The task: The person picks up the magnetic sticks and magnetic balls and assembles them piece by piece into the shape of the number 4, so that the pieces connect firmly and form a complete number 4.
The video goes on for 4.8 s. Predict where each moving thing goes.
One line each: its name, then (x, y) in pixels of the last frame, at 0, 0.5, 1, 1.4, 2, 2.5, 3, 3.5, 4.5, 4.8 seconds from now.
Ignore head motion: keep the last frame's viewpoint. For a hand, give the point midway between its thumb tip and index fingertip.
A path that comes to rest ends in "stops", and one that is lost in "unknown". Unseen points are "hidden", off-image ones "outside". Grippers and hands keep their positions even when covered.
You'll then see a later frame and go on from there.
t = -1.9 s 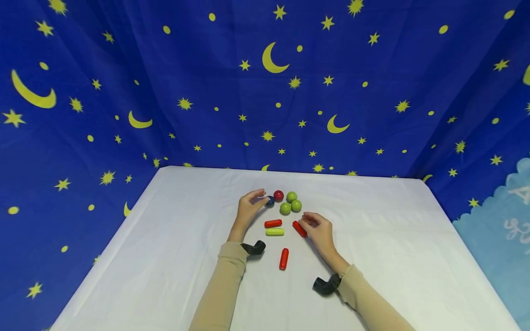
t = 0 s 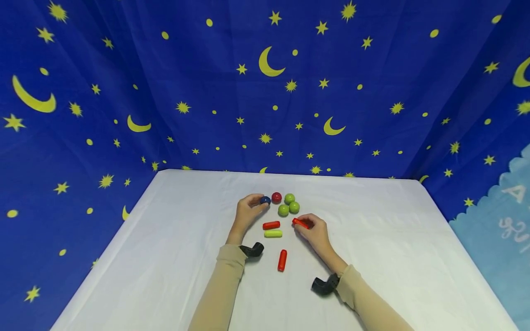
blue magnetic ball: (265, 201) (265, 202) (268, 203) (269, 204) (273, 207) (274, 209) (275, 210) (274, 210) stops
red magnetic stick: (301, 223) (304, 216) (298, 208) (296, 207) (293, 209) (291, 210) (289, 211) stops
left hand: (264, 201) (263, 200) (265, 201) (268, 203) (271, 206) (272, 208) (272, 209) (272, 210) (270, 206) (269, 205)
right hand: (294, 223) (296, 215) (292, 207) (289, 206) (287, 207) stops

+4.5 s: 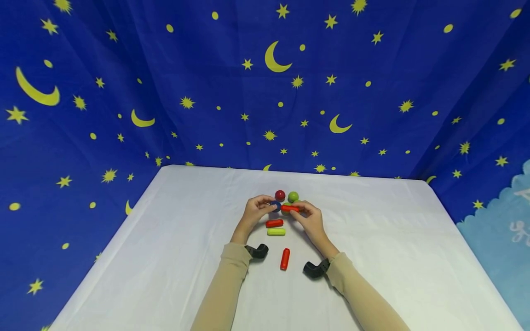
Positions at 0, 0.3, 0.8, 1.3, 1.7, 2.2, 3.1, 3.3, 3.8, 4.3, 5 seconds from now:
right hand: (289, 209) (290, 208) (293, 207) (296, 205) (298, 204) (299, 203) (296, 204) (295, 205) (295, 206) (298, 205) (299, 203)

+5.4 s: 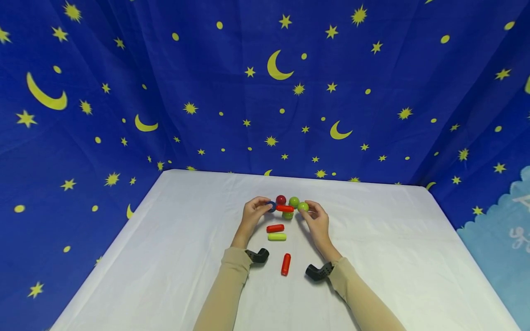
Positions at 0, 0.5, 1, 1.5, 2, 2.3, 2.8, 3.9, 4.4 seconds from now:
blue magnetic ball: (272, 207) (271, 206) (271, 206) (271, 206) (271, 205) (269, 204) (268, 202) (268, 197) (270, 197)
red magnetic stick: (285, 209) (285, 208) (284, 207) (284, 208) (284, 208) (282, 208) (280, 208) (276, 207) (274, 210)
green magnetic ball: (304, 208) (302, 208) (300, 209) (299, 210) (298, 210) (296, 212) (293, 213) (285, 217) (279, 222)
right hand: (301, 206) (300, 207) (298, 207) (296, 208) (296, 209) (293, 210) (290, 212) (284, 217) (276, 223)

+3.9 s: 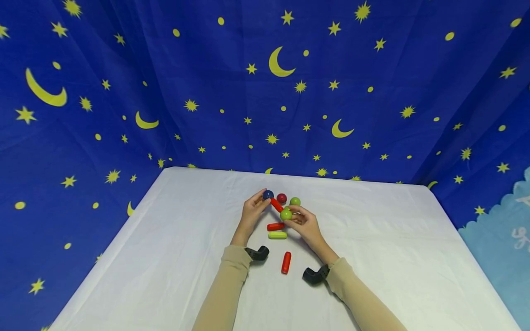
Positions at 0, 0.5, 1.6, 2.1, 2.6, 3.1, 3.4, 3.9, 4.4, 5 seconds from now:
green magnetic ball: (286, 215) (280, 221) (272, 218) stops
red magnetic stick: (276, 226) (276, 226) (276, 226) (276, 227) (274, 230) (277, 226) (281, 222) stops
yellow-green magnetic stick: (277, 234) (277, 234) (277, 234) (275, 238) (272, 244) stops
right hand: (285, 215) (277, 221) (277, 221) (275, 226) (271, 232) (274, 227) (278, 223) (282, 219) stops

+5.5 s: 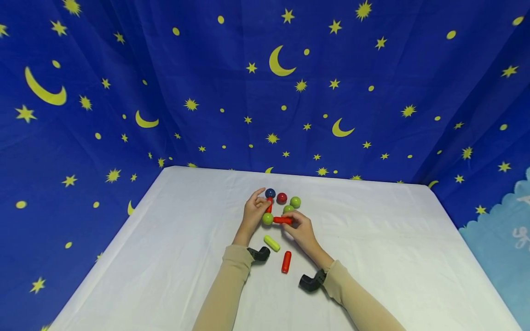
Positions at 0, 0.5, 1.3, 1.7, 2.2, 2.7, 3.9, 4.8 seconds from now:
green magnetic ball: (288, 210) (288, 210) (288, 210) (288, 210) (288, 210) (288, 211) (294, 212) (296, 217)
right hand: (280, 221) (279, 224) (279, 223) (283, 219) (288, 211) (287, 209) (292, 211) (293, 214)

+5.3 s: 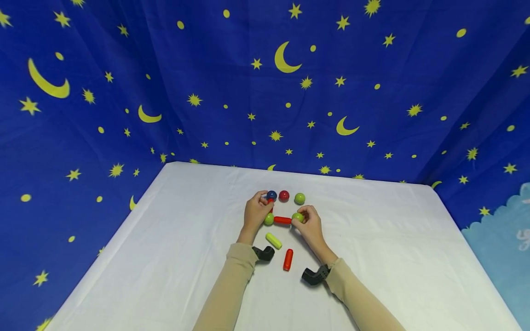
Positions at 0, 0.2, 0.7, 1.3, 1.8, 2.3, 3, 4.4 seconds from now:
right hand: (294, 217) (293, 217) (291, 221) (291, 221) (291, 222) (291, 222) (298, 227) (282, 256)

